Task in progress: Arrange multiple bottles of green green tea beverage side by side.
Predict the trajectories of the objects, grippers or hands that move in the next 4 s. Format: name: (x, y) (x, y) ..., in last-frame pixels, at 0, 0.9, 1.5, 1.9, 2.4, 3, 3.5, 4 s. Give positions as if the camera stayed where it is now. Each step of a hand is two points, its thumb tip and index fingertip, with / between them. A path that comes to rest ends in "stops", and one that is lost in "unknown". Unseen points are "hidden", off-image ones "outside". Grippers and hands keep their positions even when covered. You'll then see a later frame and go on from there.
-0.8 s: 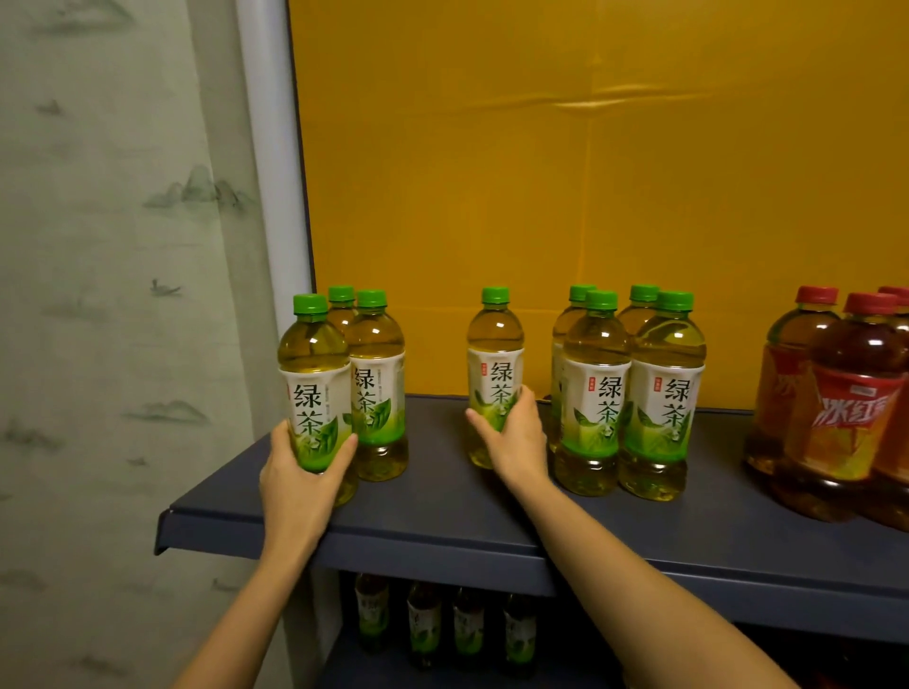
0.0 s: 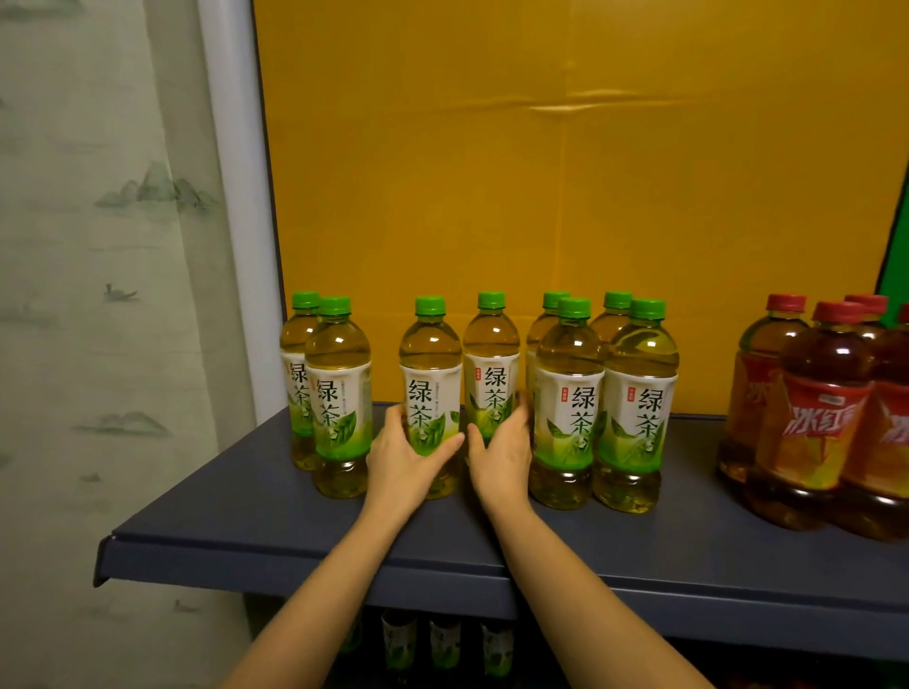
green tea bottle: (430, 396) (434, 384) (428, 373) stops
green tea bottle: (339, 398) (339, 398) (339, 398) (344, 396) (463, 401) (489, 401) stops
green tea bottle: (300, 382) (300, 382) (300, 382) (277, 381) (299, 387) (396, 404) (429, 402) (429, 402)
left hand: (460, 435)/(417, 405) (465, 421)/(414, 384) (286, 430)/(281, 413) (319, 422)/(286, 401) (353, 424)/(315, 402) (432, 454)/(395, 417) (460, 452)/(416, 407) (481, 463)/(418, 386)
right hand: (472, 424)/(521, 388) (478, 426)/(516, 383) (367, 449)/(393, 399) (318, 446)/(370, 398) (437, 450)/(476, 393) (479, 444)/(516, 386) (510, 429)/(528, 386) (594, 430)/(624, 375)

